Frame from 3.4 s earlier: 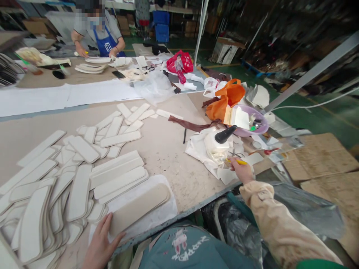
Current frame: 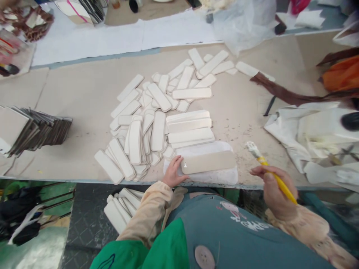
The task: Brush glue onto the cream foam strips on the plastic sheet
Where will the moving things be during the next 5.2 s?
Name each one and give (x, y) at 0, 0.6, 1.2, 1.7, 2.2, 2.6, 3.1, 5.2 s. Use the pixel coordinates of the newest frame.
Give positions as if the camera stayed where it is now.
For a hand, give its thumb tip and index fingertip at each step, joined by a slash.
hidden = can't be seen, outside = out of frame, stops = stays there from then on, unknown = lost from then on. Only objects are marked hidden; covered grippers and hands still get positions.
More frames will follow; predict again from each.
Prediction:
yellow-handled glue brush: (270, 172) (252, 163) (244, 155) (248, 160) (244, 151) (241, 150) (240, 151) (321, 163)
beige rounded strip: hidden hidden hidden (214, 182) (218, 179) (219, 177) (222, 178) hidden
left hand: (190, 178)/(184, 158) (187, 168)/(182, 168) (189, 169)/(185, 170) (191, 170)/(187, 171) (204, 192)/(197, 188) (209, 191)/(198, 186) (212, 190)/(211, 190) unknown
right hand: (268, 176)/(266, 169) (244, 169)/(249, 164) (239, 159)/(241, 157) (240, 165)/(244, 162) (238, 155)/(241, 153) (236, 154)/(239, 152) (237, 155)/(238, 153) outside

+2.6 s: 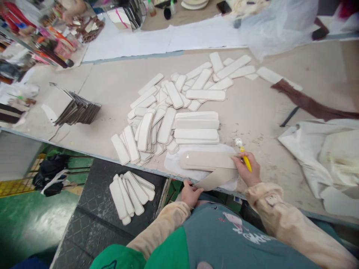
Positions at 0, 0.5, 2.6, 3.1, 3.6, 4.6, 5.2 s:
yellow-handled glue brush: (244, 156) (242, 157) (336, 189) stops
beige rounded strip: (208, 159) (208, 159) (208, 159) (208, 159) (208, 159) (208, 168) (206, 168)
beige rounded strip: (215, 179) (218, 181) hidden (226, 199) hidden hidden hidden
small white scrap: hidden hidden outside (292, 184) (197, 159) (205, 150) (193, 158)
left hand: (202, 190)/(193, 183) (205, 189)/(204, 190) unknown
right hand: (235, 158)/(239, 157) (236, 159)/(238, 157) outside unknown

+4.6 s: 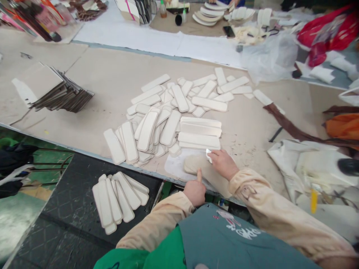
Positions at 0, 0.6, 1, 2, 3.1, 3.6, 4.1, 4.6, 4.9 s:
beige rounded strip: (210, 173) (209, 173) (212, 174) (209, 173) (213, 176) (212, 174) (211, 177) (240, 172) (214, 165)
beige rounded strip: hidden hidden hidden hidden hidden hidden (204, 187) (196, 196) (196, 195)
small white scrap: (209, 155) (196, 162) (209, 155) (199, 159) (262, 147) stops
left hand: (202, 195)/(200, 190) (203, 194)/(201, 190) (204, 195)/(203, 190) (205, 194)/(203, 190) (206, 188)/(203, 188) (205, 191)/(202, 188) (202, 190)/(201, 188) (187, 197)/(193, 200) (192, 197)/(196, 196)
right hand: (213, 159)/(207, 157) (201, 162)/(195, 161) (214, 154)/(209, 151) (204, 158)/(201, 158) (252, 167)/(251, 160) (216, 182)/(220, 170) (214, 179)/(217, 180) (248, 187)/(242, 182) (222, 177)/(212, 169)

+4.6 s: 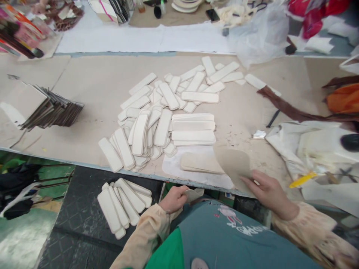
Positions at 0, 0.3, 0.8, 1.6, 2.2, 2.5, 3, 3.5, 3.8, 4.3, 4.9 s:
yellow-handled glue brush: (305, 179) (305, 179) (305, 179) (305, 179) (305, 179) (305, 179) (305, 179) (305, 179) (305, 179) (309, 178) outside
beige rounded strip: (234, 166) (209, 161) (211, 163) hidden hidden hidden hidden hidden hidden hidden hidden
beige rounded strip: (194, 195) (193, 194) (208, 189) (216, 174) (211, 164) (216, 167) (210, 163) stops
left hand: (185, 198)/(191, 199) (190, 196)/(194, 195) (204, 187)/(208, 177) (196, 168)/(194, 163) (193, 161)/(190, 161) (192, 160)/(192, 160) (185, 163)/(191, 162) (182, 154)/(180, 149) (188, 158)/(181, 151) (187, 166)/(178, 160) (192, 168)/(182, 162)
right hand: (244, 180)/(238, 176) (218, 172)/(208, 165) (215, 173)/(207, 162) (238, 176)/(231, 170) (237, 157)/(236, 153) (248, 163)/(243, 152) (239, 173)/(229, 170) (242, 162)/(248, 155) (257, 169)/(260, 158) (315, 185)/(302, 175) outside

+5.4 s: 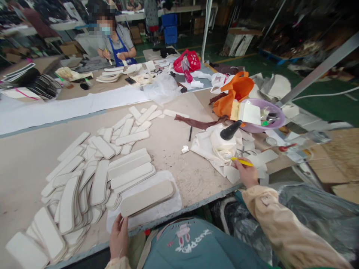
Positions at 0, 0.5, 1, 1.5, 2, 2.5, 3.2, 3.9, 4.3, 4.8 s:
yellow-handled glue brush: (241, 161) (245, 161) (197, 181) (140, 205) (128, 210) (155, 198) (134, 212) (167, 197) (174, 193) (175, 194)
left hand: (127, 217)/(122, 213) (128, 216)/(119, 210) (129, 223)/(119, 200) (127, 222)/(123, 200) stops
right hand: (235, 160)/(238, 159) (248, 161)/(248, 160) unknown

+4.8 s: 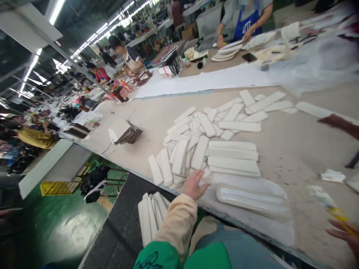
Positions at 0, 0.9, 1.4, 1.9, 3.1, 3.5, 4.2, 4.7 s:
yellow-handled glue brush: (343, 239) outside outside outside (302, 205) (298, 204) (298, 203) (301, 201)
cream foam strip: (233, 164) (233, 164) (235, 162) (234, 146) (250, 198) (249, 198) stops
left hand: (208, 185)/(203, 172) (222, 166)/(220, 165) (223, 166)/(220, 165) (223, 156)/(224, 158) (223, 189)/(217, 184) (223, 189)/(218, 184) (223, 188)/(218, 186) (223, 188)/(219, 187)

